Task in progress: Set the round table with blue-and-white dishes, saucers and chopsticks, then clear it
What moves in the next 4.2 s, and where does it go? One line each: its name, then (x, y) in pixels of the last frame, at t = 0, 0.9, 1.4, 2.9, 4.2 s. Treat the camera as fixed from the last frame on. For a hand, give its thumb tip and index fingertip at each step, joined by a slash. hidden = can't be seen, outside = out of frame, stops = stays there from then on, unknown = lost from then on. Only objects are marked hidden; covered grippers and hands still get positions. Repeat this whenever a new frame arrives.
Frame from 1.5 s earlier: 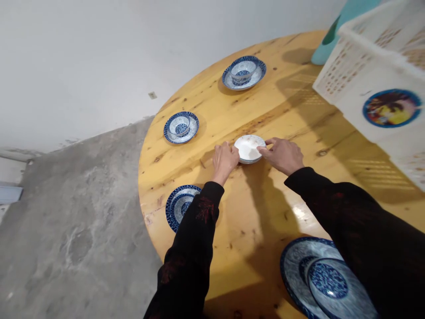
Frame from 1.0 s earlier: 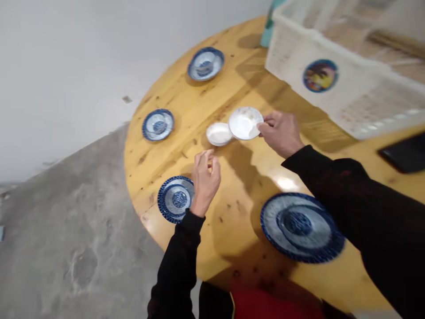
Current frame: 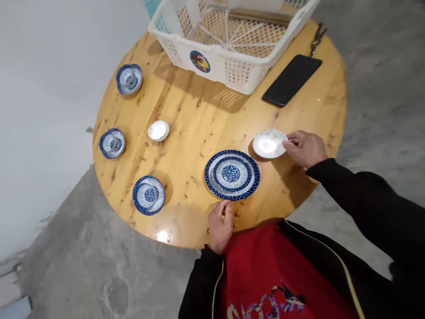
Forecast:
left hand: (228, 207)/(233, 204) (229, 208)/(231, 206) (233, 230)/(235, 227) (170, 271)/(175, 261) (124, 257)/(130, 252)
right hand: (284, 144)/(283, 141) (299, 150)/(300, 151) (260, 220)/(257, 225) (185, 261)/(188, 262) (139, 255)/(145, 251)

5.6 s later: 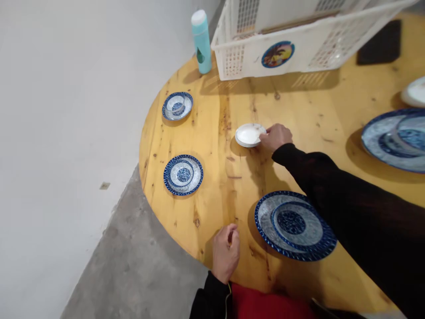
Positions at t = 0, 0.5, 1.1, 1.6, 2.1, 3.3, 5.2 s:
white saucer with pink floral pattern: (250, 134) (292, 162) (368, 212) (351, 198) (352, 196) (361, 196) hidden
left hand: (235, 231)/(241, 230) (227, 229)/(230, 226) (230, 236)/(230, 234) (229, 238)/(228, 235) (231, 239)/(230, 236) (229, 239)/(230, 236) (215, 247)/(219, 244)

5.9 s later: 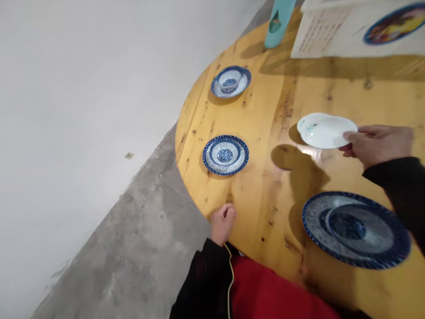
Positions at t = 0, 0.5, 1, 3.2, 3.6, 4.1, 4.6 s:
white saucer with green motif: (329, 132) (277, 184) (259, 180) (254, 179) (248, 173) stops
left hand: (232, 208)/(236, 209) (230, 201)/(234, 201) (233, 205)/(237, 204) (217, 209)/(219, 209) (221, 218)/(220, 215) (231, 230)/(227, 222) (196, 213)/(199, 209)
right hand: (338, 140)/(338, 141) (289, 189)/(288, 191) (268, 187)/(266, 184) (263, 186)/(262, 185) (290, 242)/(284, 239) (278, 246)/(271, 243) (239, 223)/(236, 220)

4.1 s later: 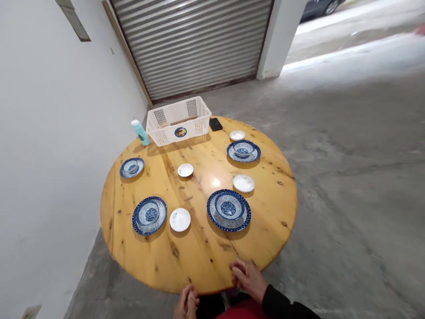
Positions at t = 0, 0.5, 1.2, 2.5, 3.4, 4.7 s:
white saucer with green motif: (185, 169) (185, 169) (185, 169) (168, 181) (143, 189) (140, 184)
left hand: (193, 287)/(194, 286) (157, 305)/(164, 301) outside (124, 217)/(128, 220) (138, 192)/(140, 193) (125, 195)/(131, 196)
right hand: (232, 267)/(231, 269) (200, 274)/(200, 275) (135, 306)/(140, 306) (170, 182)/(167, 185) (147, 195)/(146, 194) (119, 214)/(122, 219)

